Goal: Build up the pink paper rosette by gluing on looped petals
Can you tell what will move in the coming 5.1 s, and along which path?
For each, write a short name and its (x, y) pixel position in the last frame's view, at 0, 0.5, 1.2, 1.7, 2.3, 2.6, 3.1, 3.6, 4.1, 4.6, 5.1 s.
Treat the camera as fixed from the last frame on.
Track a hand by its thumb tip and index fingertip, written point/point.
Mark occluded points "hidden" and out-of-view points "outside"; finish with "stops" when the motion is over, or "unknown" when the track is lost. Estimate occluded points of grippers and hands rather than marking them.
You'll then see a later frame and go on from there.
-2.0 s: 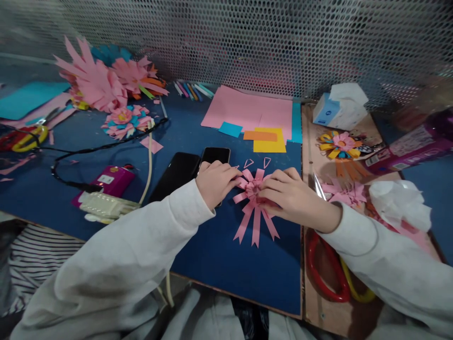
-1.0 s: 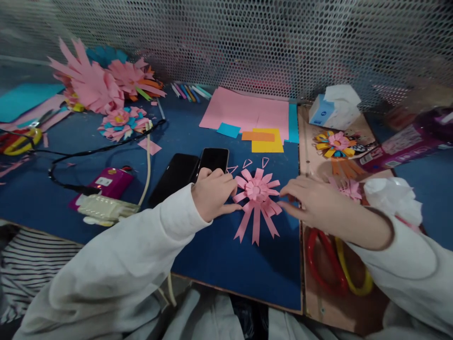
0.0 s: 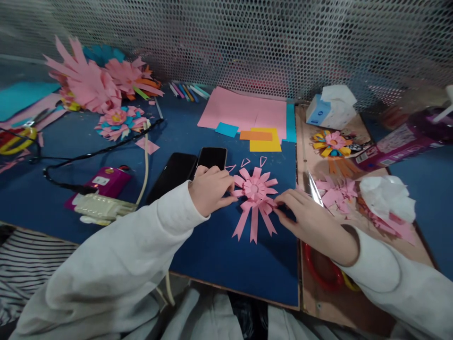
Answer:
left hand: (237, 199)/(227, 194) (246, 203)/(241, 193) (250, 211)/(254, 194) (250, 210)/(253, 194) (250, 210)/(237, 202) (247, 208)/(237, 199) (243, 205)/(235, 202) (243, 204)/(233, 201) (244, 204)/(233, 201) (245, 204)/(233, 201) (242, 207)/(229, 204)
right hand: (278, 208)/(275, 207) (278, 208)/(276, 204) (274, 212)/(267, 208) (275, 208)/(269, 207) (267, 207)/(258, 193) (264, 204)/(255, 190) (262, 204)/(254, 190) (264, 204)/(255, 190) (264, 204)/(255, 190) (263, 204)/(255, 190) (277, 206)/(275, 203)

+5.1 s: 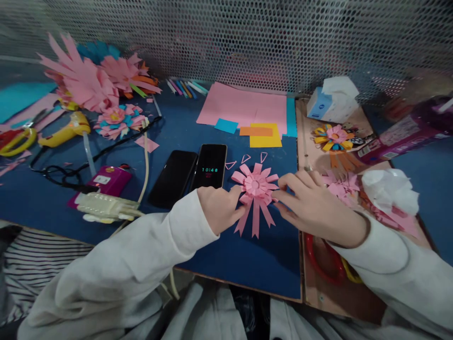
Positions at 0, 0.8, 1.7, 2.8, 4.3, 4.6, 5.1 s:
left hand: (243, 203)/(230, 200) (243, 202)/(228, 200) (254, 223)/(246, 207) (248, 200)/(231, 196) (257, 217)/(232, 201) stops
right hand: (278, 201)/(276, 198) (270, 203)/(273, 201) (290, 237)/(263, 214) (282, 227)/(256, 208) (266, 151)/(267, 153) (267, 153)/(266, 154) (267, 155)/(269, 157)

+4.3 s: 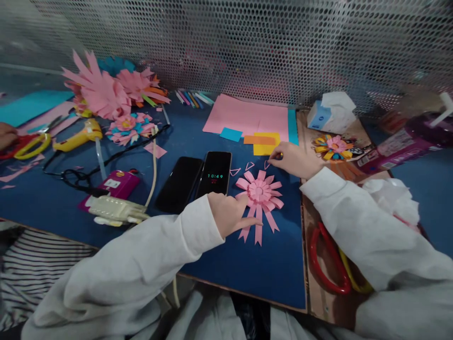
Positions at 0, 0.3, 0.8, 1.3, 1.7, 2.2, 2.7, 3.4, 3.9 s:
looped pink paper petal: (267, 164) (268, 166) (267, 165) (260, 167) (259, 170) (258, 171) stops
right hand: (270, 159)/(270, 161) (271, 160)/(270, 162) (271, 163)/(272, 164) (263, 164)/(264, 165) (261, 168)/(262, 169) (260, 168)/(259, 170) stops

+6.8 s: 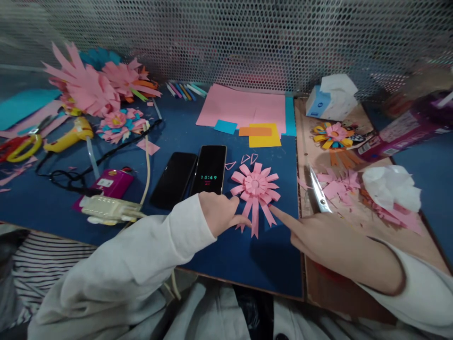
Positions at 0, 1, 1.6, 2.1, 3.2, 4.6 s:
left hand: (252, 220)/(228, 210) (236, 196)/(221, 187) (244, 202)/(228, 194) (240, 200)/(222, 191) (238, 200)/(222, 188) (235, 198)/(224, 190)
right hand: (301, 230)/(271, 207) (282, 187)/(281, 184) (278, 202)/(280, 203) (275, 203)/(279, 203) (272, 201)/(279, 203) (277, 199)/(285, 192)

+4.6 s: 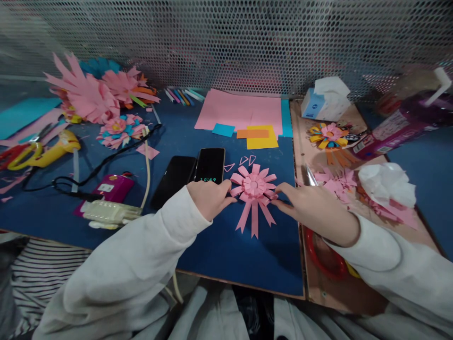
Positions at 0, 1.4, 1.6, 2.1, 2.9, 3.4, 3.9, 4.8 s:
right hand: (276, 199)/(283, 192) (273, 197)/(275, 191) (278, 191)/(280, 188) (277, 192)/(282, 189) (276, 199)/(281, 193) (276, 200)/(281, 192) (269, 204)/(274, 198) (269, 203)/(274, 196)

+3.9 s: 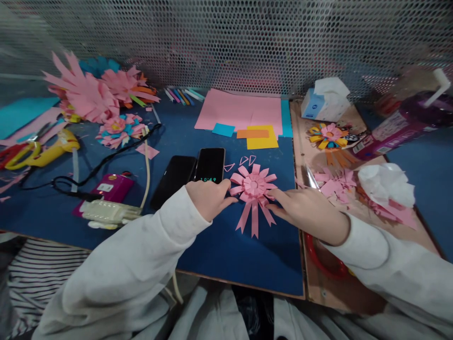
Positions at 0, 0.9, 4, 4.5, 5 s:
yellow hot glue gun: (59, 145) (59, 145) outside (421, 108) hidden
pink paper rosette with tails: (253, 188) (254, 188) (284, 229) stops
left hand: (235, 199)/(222, 191) (236, 199)/(221, 191) outside (339, 120)/(386, 126) (326, 184)/(308, 195)
right hand: (269, 204)/(274, 198) (269, 203)/(275, 196) (295, 165)/(286, 161) (312, 153)/(305, 130) unknown

